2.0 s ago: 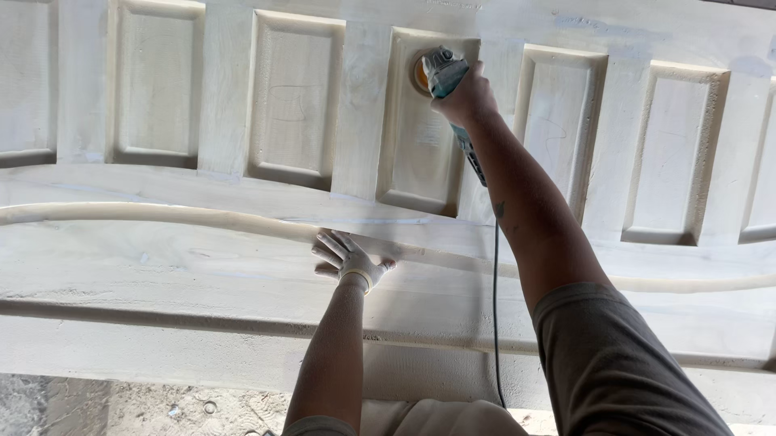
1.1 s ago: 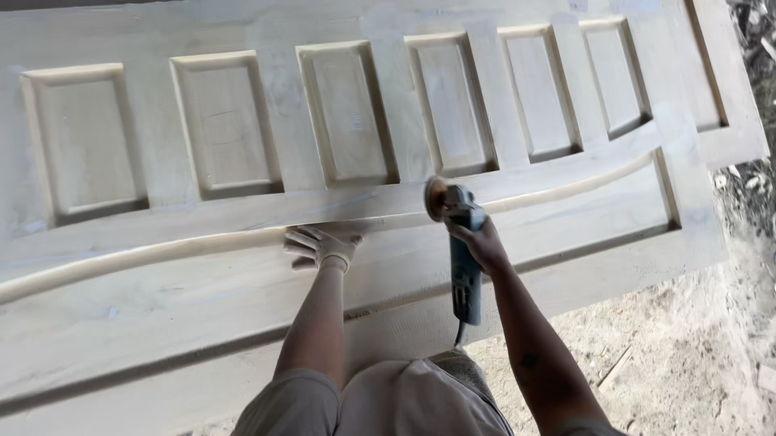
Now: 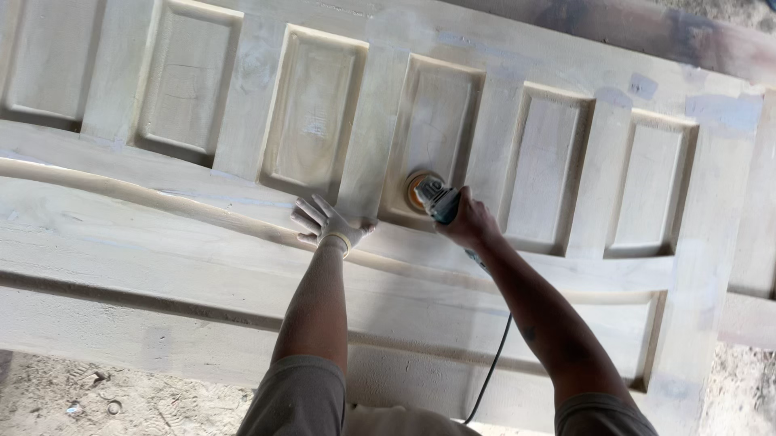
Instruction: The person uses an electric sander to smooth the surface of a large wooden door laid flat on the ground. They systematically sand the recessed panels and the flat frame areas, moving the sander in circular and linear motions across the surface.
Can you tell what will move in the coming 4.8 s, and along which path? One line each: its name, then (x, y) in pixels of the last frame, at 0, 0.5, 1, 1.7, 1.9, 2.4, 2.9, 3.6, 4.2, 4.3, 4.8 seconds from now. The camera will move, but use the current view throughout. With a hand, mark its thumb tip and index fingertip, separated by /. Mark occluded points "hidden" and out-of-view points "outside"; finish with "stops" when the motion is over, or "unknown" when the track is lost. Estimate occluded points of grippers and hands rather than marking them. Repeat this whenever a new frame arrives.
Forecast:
teal corded electric sander: (445, 207) (448, 171) (452, 112) (442, 185) (457, 159) (445, 193) (458, 192) (472, 163) (472, 108) (462, 105) (445, 173)
right hand: (437, 227)/(461, 196) (447, 190)/(465, 159) (443, 129)/(477, 101) (438, 206)/(459, 175) (447, 175)/(475, 151) (441, 212)/(463, 184) (453, 212)/(475, 186) (462, 182)/(490, 162) (457, 124)/(495, 98) (452, 124)/(487, 96) (441, 196)/(462, 165)

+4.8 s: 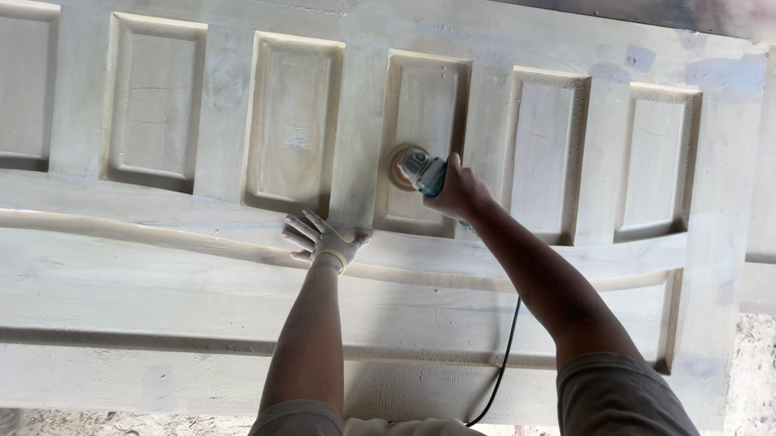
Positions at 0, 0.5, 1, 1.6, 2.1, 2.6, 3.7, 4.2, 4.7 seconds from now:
teal corded electric sander: (432, 178) (446, 164) (425, 162) (431, 207) (435, 202) (592, 233) (569, 154) (578, 119) (584, 203)
left hand: (371, 236)/(299, 212) (371, 237)/(299, 214) (368, 232)/(299, 211) (370, 226)/(309, 212) (371, 227)/(307, 215) (432, 233)/(363, 221) (488, 256)/(423, 234) (484, 251)/(419, 229) (483, 246)/(417, 226)
right hand: (430, 203)/(449, 167) (439, 186)/(462, 154) (418, 181)/(450, 149) (420, 225)/(451, 200) (423, 222)/(458, 199) (574, 247)/(614, 217) (566, 177)/(586, 143) (567, 136)/(597, 108) (584, 224)/(600, 194)

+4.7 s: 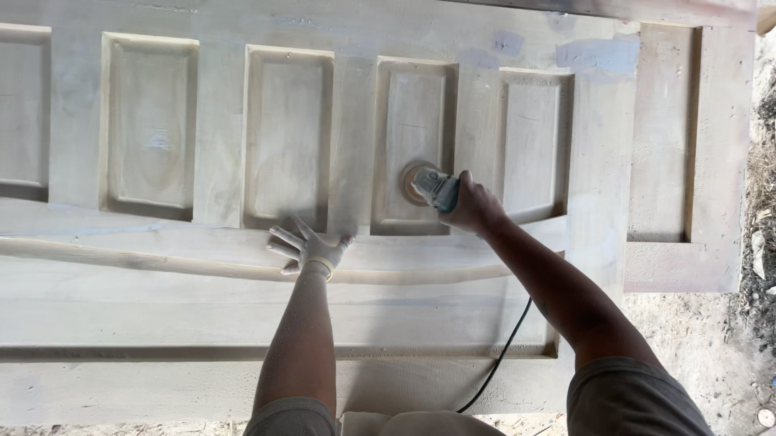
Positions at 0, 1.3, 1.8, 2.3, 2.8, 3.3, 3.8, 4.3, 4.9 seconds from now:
teal corded electric sander: (445, 194) (447, 138) (457, 106) (453, 158) (442, 192) (449, 117) (448, 188) (522, 277) (556, 245)
left hand: (354, 236)/(288, 216) (362, 237)/(299, 212) (361, 233)/(297, 208) (362, 229)/(297, 203) (359, 236)/(296, 210) (355, 235)/(294, 209) (365, 230)/(303, 207) (361, 226)/(309, 211) (452, 266)/(393, 240)
right hand: (443, 215)/(462, 184) (438, 158)/(467, 131) (442, 125)/(479, 101) (443, 179)/(474, 153) (437, 215)/(460, 187) (436, 138)/(471, 116) (441, 205)/(469, 180) (502, 289)/(548, 267) (545, 268)/(574, 243)

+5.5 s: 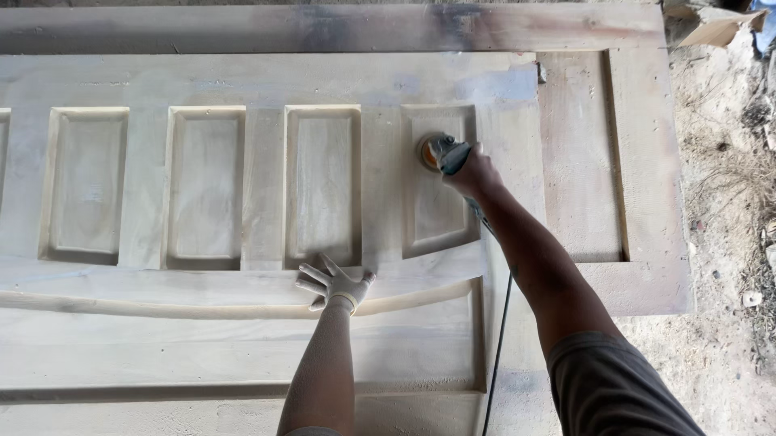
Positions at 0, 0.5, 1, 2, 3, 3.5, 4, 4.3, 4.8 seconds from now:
teal corded electric sander: (456, 162) (447, 177) (435, 150) (461, 196) (437, 159) (445, 190) (450, 191) (445, 217) (456, 142)
right hand: (445, 180)/(473, 154) (439, 196)/(466, 167) (429, 169)/(456, 140) (451, 212)/(479, 193) (429, 174)/(456, 146) (440, 209)/(462, 184) (438, 207)/(466, 183) (443, 237)/(465, 209) (443, 157)/(478, 135)

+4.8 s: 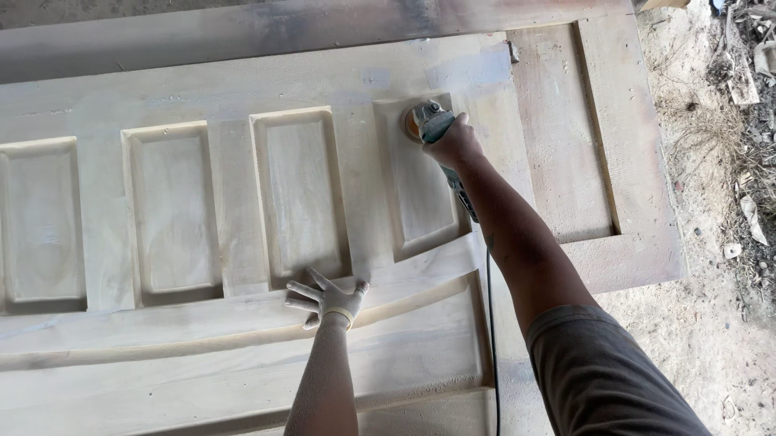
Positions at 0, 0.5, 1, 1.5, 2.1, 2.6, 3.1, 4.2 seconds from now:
teal corded electric sander: (438, 133) (431, 217) (515, 247) (505, 172) (496, 97) (473, 84) (474, 70) (457, 51)
left hand: (368, 280)/(304, 269) (367, 281)/(302, 271) (374, 289)/(301, 272) (378, 289)/(305, 270) (372, 291)/(298, 273) (372, 289)/(299, 270) (366, 282)/(293, 260) (365, 276)/(293, 254)
right hand: (426, 149)/(459, 124) (427, 238)/(451, 210) (500, 265)/(533, 241) (495, 190)/(524, 167) (479, 110)/(519, 85) (455, 95)/(498, 77) (455, 83)/(502, 59) (441, 61)/(482, 43)

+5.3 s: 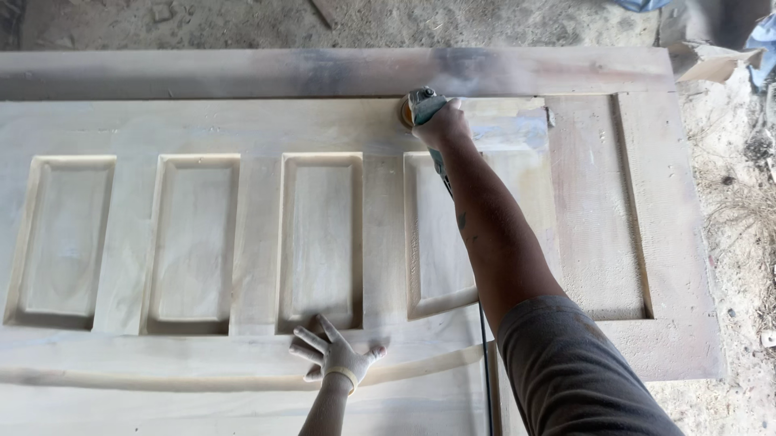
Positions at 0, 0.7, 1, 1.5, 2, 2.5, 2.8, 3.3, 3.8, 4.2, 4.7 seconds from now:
teal corded electric sander: (428, 116) (551, 104) (557, 129) (572, 210) (564, 372) outside outside outside outside outside outside
left hand: (385, 346)/(313, 314) (392, 345)/(319, 313) (393, 343)/(321, 313) (387, 350)/(315, 321) (377, 382)/(323, 347) outside outside outside outside outside outside
right hand: (419, 129)/(456, 106) (534, 117)/(580, 103) (541, 146)/(587, 130) (549, 225)/(598, 211) (547, 392)/(596, 372) outside outside outside outside outside outside

